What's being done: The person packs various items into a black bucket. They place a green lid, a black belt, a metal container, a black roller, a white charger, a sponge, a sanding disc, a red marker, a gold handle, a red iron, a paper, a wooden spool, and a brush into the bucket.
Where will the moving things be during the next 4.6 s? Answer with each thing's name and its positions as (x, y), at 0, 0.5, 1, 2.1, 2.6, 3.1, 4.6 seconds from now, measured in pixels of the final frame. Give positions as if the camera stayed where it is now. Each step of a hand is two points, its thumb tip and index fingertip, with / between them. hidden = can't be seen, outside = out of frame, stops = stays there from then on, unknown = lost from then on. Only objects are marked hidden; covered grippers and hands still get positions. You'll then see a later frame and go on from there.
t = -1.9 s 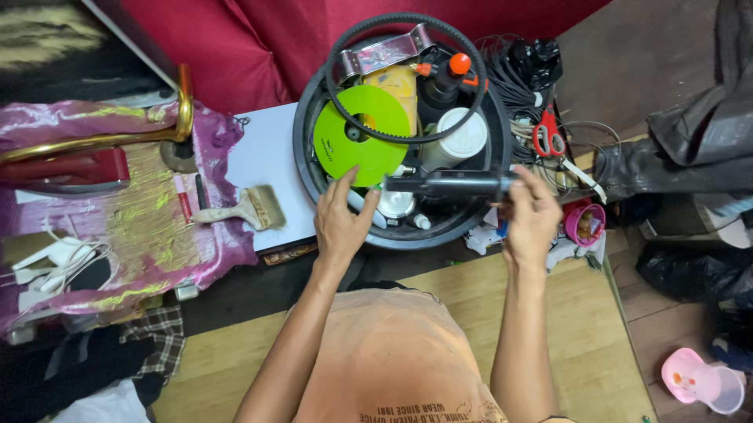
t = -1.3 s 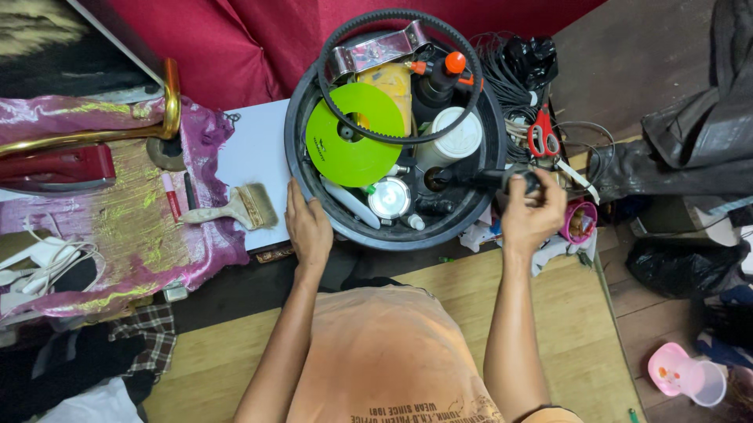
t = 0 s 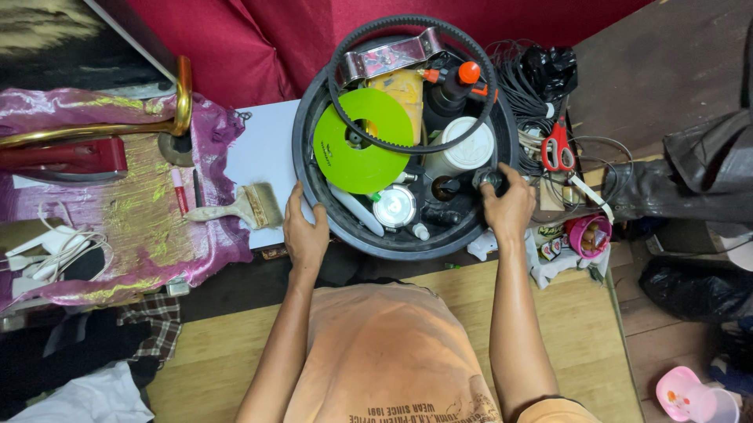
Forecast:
white charger with cable: (54, 251) (54, 251) (54, 251) (92, 241) (83, 236) (60, 218) (269, 219)
left hand: (316, 204)/(298, 182) (274, 214)/(248, 192) (148, 243)/(126, 228) (90, 265)/(58, 228) (86, 259)/(55, 224) (69, 240)/(19, 187) (267, 242)/(261, 187)
right hand: (485, 184)/(504, 164) (416, 175)/(428, 158) (230, 204)/(235, 188) (121, 247)/(111, 217) (100, 250)/(96, 219) (93, 230)/(75, 190) (284, 256)/(277, 180)

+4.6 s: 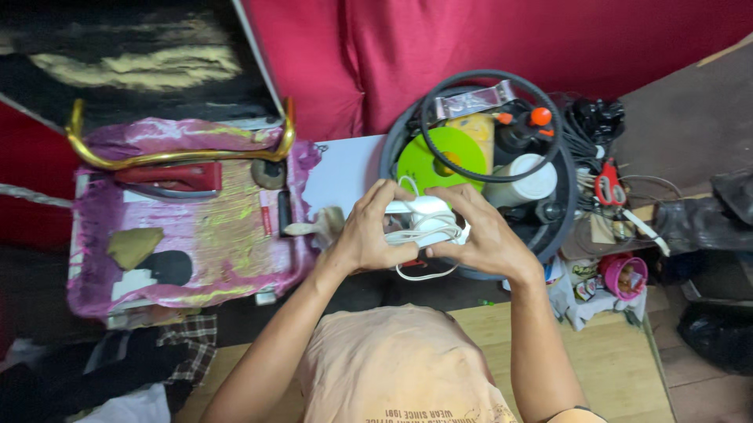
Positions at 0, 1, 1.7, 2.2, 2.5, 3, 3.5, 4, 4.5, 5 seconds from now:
white charger with cable: (421, 222) (550, 212) (515, 218) (504, 210) stops
yellow-olive sponge: (133, 246) (133, 246) (133, 246) (133, 246) (133, 246) (133, 246) (133, 246) (133, 246) (144, 233) (152, 229)
left hand: (414, 243)/(408, 196) (445, 220)/(437, 196) (427, 224)/(416, 199) (429, 224)/(418, 200) (429, 224)/(420, 200) (429, 226)/(417, 200) (377, 228)/(364, 209) (228, 248)/(222, 238) (170, 254)/(148, 218) (162, 243)/(153, 216)
right hand: (429, 256)/(430, 189) (544, 228)/(578, 199) (505, 226)/(542, 217) (497, 219)/(530, 209) (499, 220)/(529, 209) (513, 222)/(555, 212) (451, 225)/(491, 199) (293, 252)/(305, 224) (218, 263)/(221, 252) (218, 271)/(226, 260)

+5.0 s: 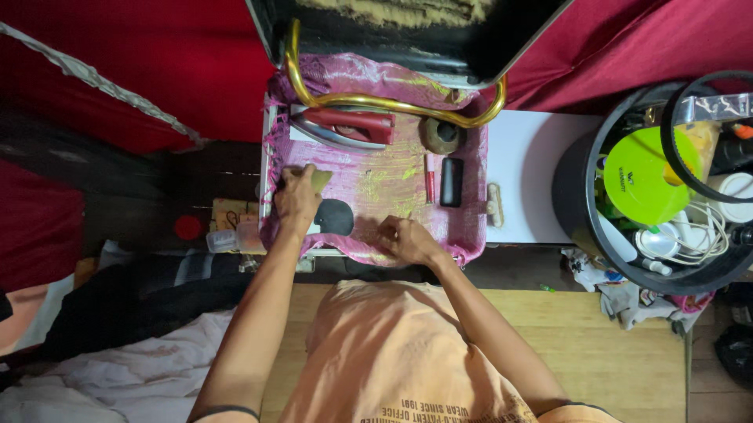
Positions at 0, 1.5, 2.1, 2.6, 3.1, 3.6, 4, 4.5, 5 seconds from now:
yellow-olive sponge: (311, 180) (501, 198) (611, 211) (682, 229) (651, 244) (649, 243) (647, 245) (636, 246) (636, 246)
left hand: (318, 196)/(313, 165) (494, 215)/(488, 211) (621, 228)/(600, 214) (671, 233)/(661, 204) (666, 240)/(661, 225) (671, 233)/(662, 217) (614, 223)/(606, 208) (466, 220)/(458, 210) (318, 216)/(299, 208)
right hand: (381, 239)/(385, 228) (535, 218)/(522, 208) (652, 237)/(642, 222) (719, 259)/(725, 246) (659, 271)/(691, 251) (666, 269)/(693, 249) (662, 264)/(684, 246) (531, 260)/(543, 238) (393, 249)/(398, 233)

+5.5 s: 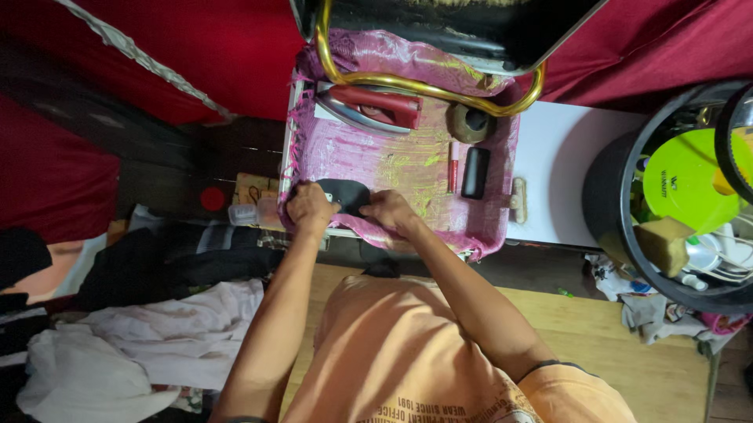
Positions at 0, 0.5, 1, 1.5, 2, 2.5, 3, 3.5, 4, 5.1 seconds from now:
black sanding disc: (346, 196) (342, 194) (340, 189) (385, 190) (475, 165) (578, 196) (693, 232) (737, 240) (740, 236) (733, 239)
small white circuit breaker: (326, 199) (326, 199) (328, 195) (353, 176) (421, 163) (509, 191) (614, 231) (641, 242) (657, 239) outside
left hand: (339, 207)/(315, 197) (343, 209)/(316, 197) (344, 205)/(322, 201) (370, 179)/(338, 168) (438, 184)/(414, 142) (532, 225)/(510, 185) (653, 260)/(636, 221) (681, 271)/(657, 226) (698, 269)/(675, 221) outside
right hand: (363, 211)/(373, 200) (355, 203)/(362, 201) (351, 198)/(355, 191) (406, 190)/(408, 183) (499, 190)/(501, 190) (606, 226)/(608, 226) (731, 264)/(732, 262) outside outside outside

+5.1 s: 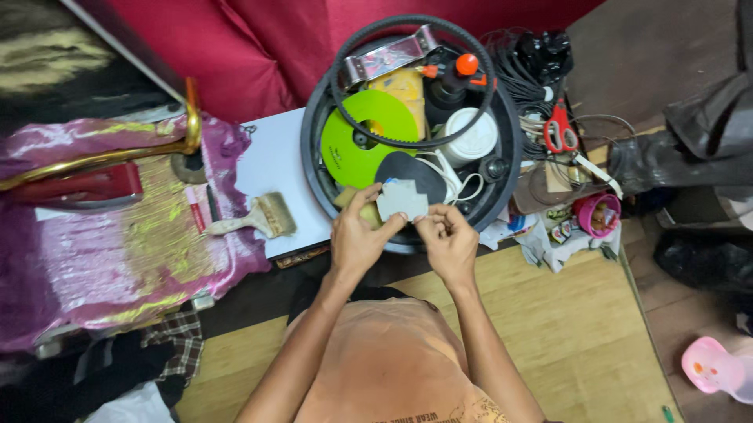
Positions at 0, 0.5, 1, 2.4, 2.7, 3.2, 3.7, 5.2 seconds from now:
small white circuit breaker: (401, 201) (484, 150) (474, 138) (466, 140) stops
red marker with pink cap: (195, 210) (195, 210) (195, 210) (195, 210) (195, 210) (203, 210) (184, 200) (369, 216)
left hand: (402, 217)/(378, 188) (371, 209)/(360, 189) (365, 206)/(361, 193) (198, 231)/(200, 229) (173, 233)/(170, 233) (215, 225)/(203, 230) (190, 218)/(186, 214) (341, 222)/(335, 212)
right hand: (420, 218)/(426, 212) (497, 168)/(491, 172) (486, 144)/(481, 151) (289, 221)/(291, 216) (226, 253)/(228, 231) (211, 240)/(216, 222) (199, 243)/(214, 218) (404, 214)/(409, 203)

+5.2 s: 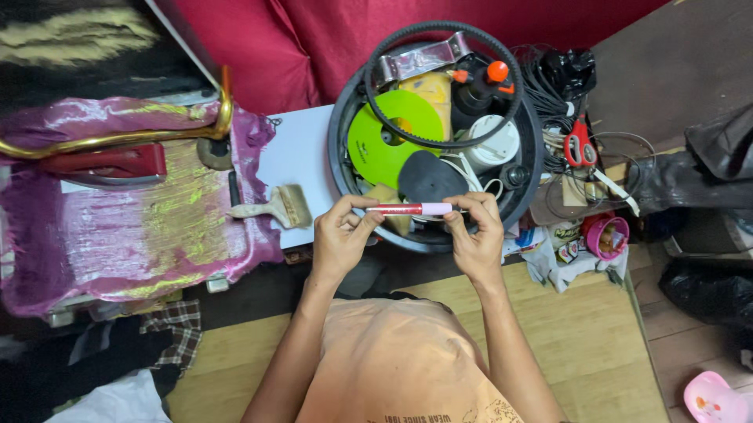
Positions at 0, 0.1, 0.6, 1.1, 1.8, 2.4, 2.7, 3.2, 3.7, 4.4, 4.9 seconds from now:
red marker with pink cap: (409, 209) (422, 206) (442, 212) (468, 181) (443, 191) stops
gold curved handlebar: hidden hidden hidden hidden hidden hidden hidden hidden (125, 147) (122, 143) (85, 149)
left hand: (380, 214)/(374, 204) (392, 214)/(386, 201) (418, 204)/(409, 184) (399, 197)/(382, 176) (402, 208)/(392, 192) (358, 215)/(349, 202) (294, 222)/(290, 215) (181, 216)/(176, 210) (53, 159)/(35, 154) (51, 151)/(46, 142) (4, 178)/(4, 169)
right hand: (444, 209)/(450, 200) (458, 207)/(461, 198) (473, 224)/(476, 214) (487, 208)/(492, 207) (450, 213)/(464, 207) (428, 217)/(440, 211) (375, 218)/(382, 212) (276, 209)/(285, 199) (273, 133)/(292, 119) (277, 133)/(284, 124) (279, 138)/(284, 137)

